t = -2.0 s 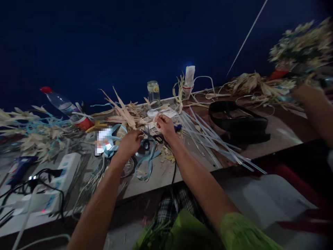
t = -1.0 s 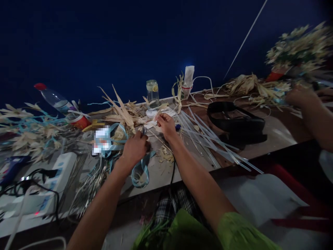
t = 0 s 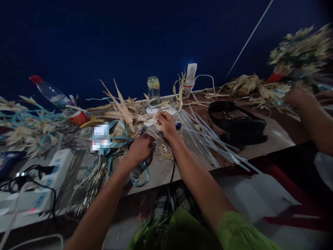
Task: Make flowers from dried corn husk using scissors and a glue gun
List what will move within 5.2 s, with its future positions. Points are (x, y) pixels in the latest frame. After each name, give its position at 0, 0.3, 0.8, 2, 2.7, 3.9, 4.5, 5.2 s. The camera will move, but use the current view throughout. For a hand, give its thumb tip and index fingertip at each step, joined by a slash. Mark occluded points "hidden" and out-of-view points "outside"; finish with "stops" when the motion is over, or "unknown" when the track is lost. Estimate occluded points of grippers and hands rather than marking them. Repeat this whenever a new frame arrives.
black-handled scissors: (143, 134) hidden hidden (134, 145) (134, 145) (134, 145) (134, 145) hidden
left hand: (150, 143)/(154, 141) (148, 142)/(153, 142) (146, 140)/(150, 138) (132, 124)/(132, 121) (148, 141)/(148, 137) (91, 155)/(88, 157) unknown

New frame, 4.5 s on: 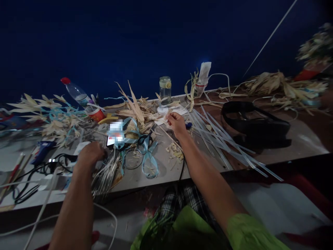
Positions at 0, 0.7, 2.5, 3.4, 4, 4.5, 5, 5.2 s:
small pale corn husk petal piece: (167, 115) (166, 116) (157, 124) (153, 120) stops
right hand: (166, 115)/(168, 119) (165, 114)/(167, 118) (158, 121)/(161, 124) (156, 121)/(156, 121) (187, 107)/(184, 105) (177, 107)/(176, 110) (178, 103)/(176, 102) (176, 101)/(174, 99)

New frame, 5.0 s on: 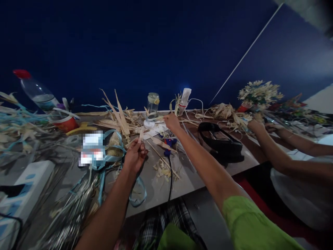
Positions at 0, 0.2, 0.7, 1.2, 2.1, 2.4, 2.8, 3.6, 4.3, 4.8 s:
long greenish dried corn husk: hidden hidden hidden (161, 108) (140, 139) (143, 141) (144, 141) stops
right hand: (165, 119)/(163, 118) (164, 117)/(161, 115) (162, 118)/(159, 116) (169, 110)/(167, 111) (147, 139)/(147, 139) (145, 135)/(146, 138) (148, 135)/(149, 138) (146, 138)/(148, 139) stops

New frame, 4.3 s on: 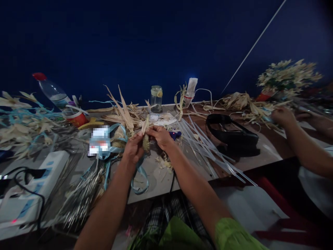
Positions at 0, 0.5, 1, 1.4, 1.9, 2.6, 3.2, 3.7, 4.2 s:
small pale corn husk petal piece: (141, 128) (141, 127) (138, 126) (139, 127) hidden hidden (133, 129) (136, 128) (139, 128)
long greenish dried corn husk: (146, 133) (146, 133) (147, 132) (147, 133) (146, 135) (146, 135) (154, 127) (143, 134) (148, 126)
left hand: (145, 134)/(145, 133) (143, 133)/(143, 133) (141, 132)/(140, 133) (143, 133)/(140, 133) (147, 134)/(145, 134) (144, 133)/(142, 135) (133, 131)/(132, 139) (137, 131)/(136, 138) (140, 131)/(139, 135)
right hand: (145, 130)/(149, 132) (147, 129)/(149, 130) (148, 129)/(150, 130) (148, 129)/(150, 131) (146, 129)/(149, 133) (142, 133)/(146, 135) (169, 118)/(169, 120) (151, 127)/(150, 125) (151, 127)/(152, 131)

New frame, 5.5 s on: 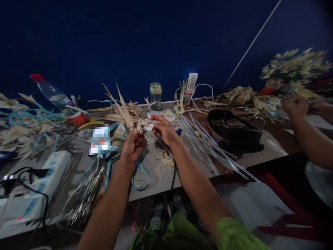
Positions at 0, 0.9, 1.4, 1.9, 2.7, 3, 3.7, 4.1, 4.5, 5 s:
small pale corn husk petal piece: (139, 125) (140, 126) (137, 125) (141, 127) (137, 124) (138, 125) (139, 125) (135, 125) (133, 125) (138, 126)
light blue ribbon: (142, 175) (142, 175) (142, 175) (142, 175) (142, 175) (142, 175) (142, 175) (139, 177) (146, 163) (141, 178)
right hand: (154, 122)/(153, 117) (153, 121)/(153, 126) (144, 133)/(146, 136) (155, 125)/(153, 124) (155, 121)/(157, 130) (158, 121)/(158, 118) (160, 144)/(156, 142) (139, 178)/(139, 176) (145, 156)/(146, 158) (145, 136)/(150, 137)

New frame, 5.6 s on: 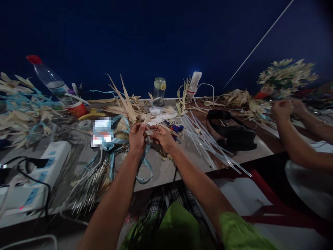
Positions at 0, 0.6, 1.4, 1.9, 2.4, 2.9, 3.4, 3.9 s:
small pale corn husk petal piece: (145, 123) (144, 124) (150, 128) (151, 129) (153, 130) (155, 128) (153, 129) (151, 128)
left hand: (145, 124)/(143, 127) (144, 124)/(143, 126) (148, 126)/(148, 129) (151, 129)/(151, 130) (155, 128)/(153, 132) (156, 129)/(152, 132) (152, 128)/(152, 131) (150, 126)/(149, 129)
right hand: (150, 133)/(151, 129) (154, 131)/(153, 135) (152, 129)/(154, 139) (153, 130)/(157, 139) (155, 128)/(158, 137) (163, 124)/(160, 133) (154, 130)/(155, 133) (162, 125)/(163, 128)

